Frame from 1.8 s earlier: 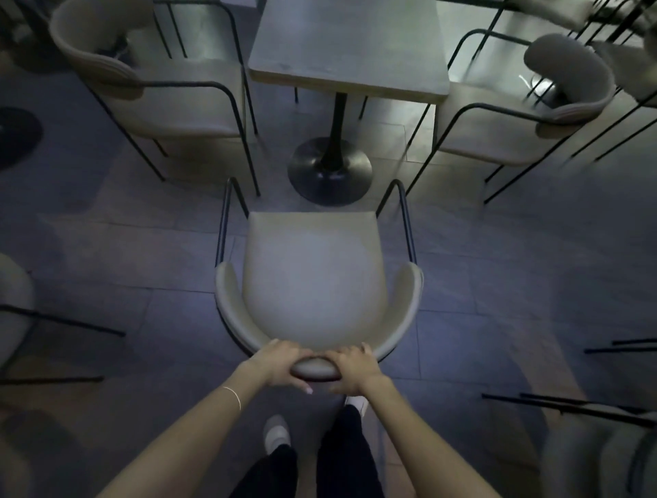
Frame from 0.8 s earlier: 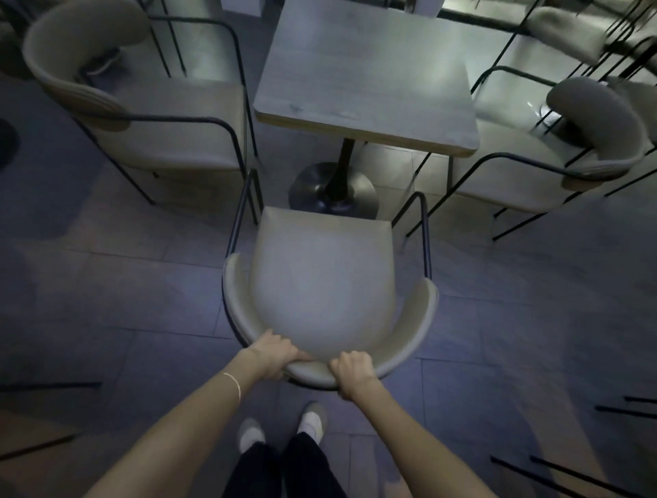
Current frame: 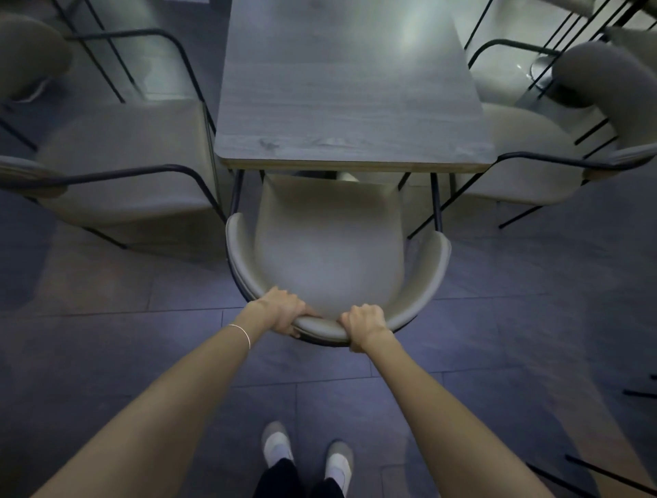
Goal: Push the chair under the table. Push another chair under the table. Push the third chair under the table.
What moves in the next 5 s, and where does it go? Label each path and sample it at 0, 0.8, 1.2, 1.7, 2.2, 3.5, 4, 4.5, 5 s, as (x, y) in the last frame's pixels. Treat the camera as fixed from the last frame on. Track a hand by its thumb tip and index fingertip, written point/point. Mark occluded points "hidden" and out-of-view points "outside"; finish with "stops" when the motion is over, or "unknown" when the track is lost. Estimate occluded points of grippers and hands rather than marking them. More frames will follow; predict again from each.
beige armchair with black metal frame: (331, 257) (343, 282) stops
beige armchair with black metal frame: (549, 144) (549, 144) (549, 144) (549, 144) (549, 144) (482, 124) (476, 124) stops
left hand: (301, 333)/(323, 310) (572, 189)/(542, 125) outside outside outside/(648, 102) (601, 92)/(575, 90) outside outside outside
right hand: (356, 335)/(348, 318) (589, 210)/(605, 153) outside outside outside (595, 73)/(577, 79) outside outside outside

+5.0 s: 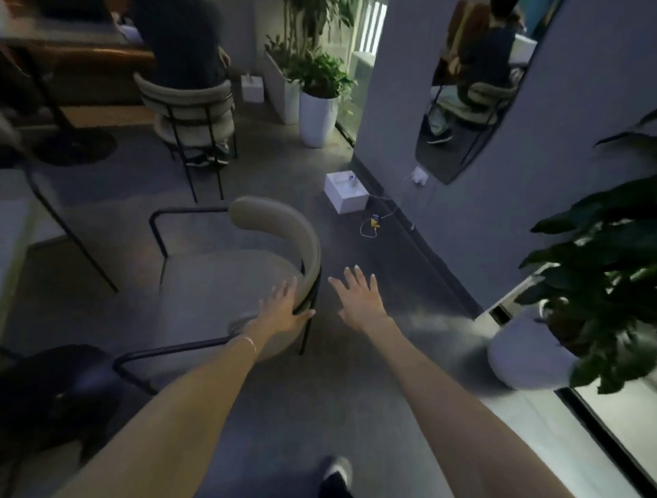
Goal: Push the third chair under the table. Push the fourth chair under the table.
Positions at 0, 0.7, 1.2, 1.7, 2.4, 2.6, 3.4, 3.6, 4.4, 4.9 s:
beige armchair with black metal frame: (231, 290) (231, 290) (243, 295) (193, 307) (126, 342) (100, 361) stops
left hand: (315, 309)/(294, 275) (323, 266)/(304, 263) (320, 266)/(304, 262) (270, 259)/(255, 256) (206, 268)/(190, 269) (177, 225)/(148, 251) (92, 94)/(56, 96) (54, 86)/(19, 91) outside outside
right hand: (344, 305)/(333, 273) (325, 242)/(310, 240) (314, 241)/(301, 254) (264, 239)/(253, 247) (204, 246)/(190, 256) (185, 234)/(155, 233) (79, 90)/(46, 76) (48, 79)/(18, 69) outside outside

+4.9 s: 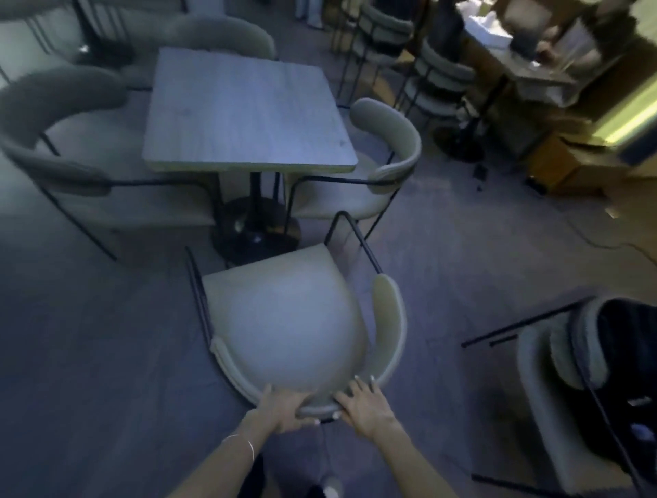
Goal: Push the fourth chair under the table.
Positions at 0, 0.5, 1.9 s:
beige armchair with black metal frame: (296, 327) (299, 321) (277, 295)
left hand: (324, 420)/(315, 386) (323, 393)/(318, 376) (204, 280)/(181, 258)
right hand: (342, 411)/(341, 388) (357, 382)/(339, 365) (357, 276)/(365, 242)

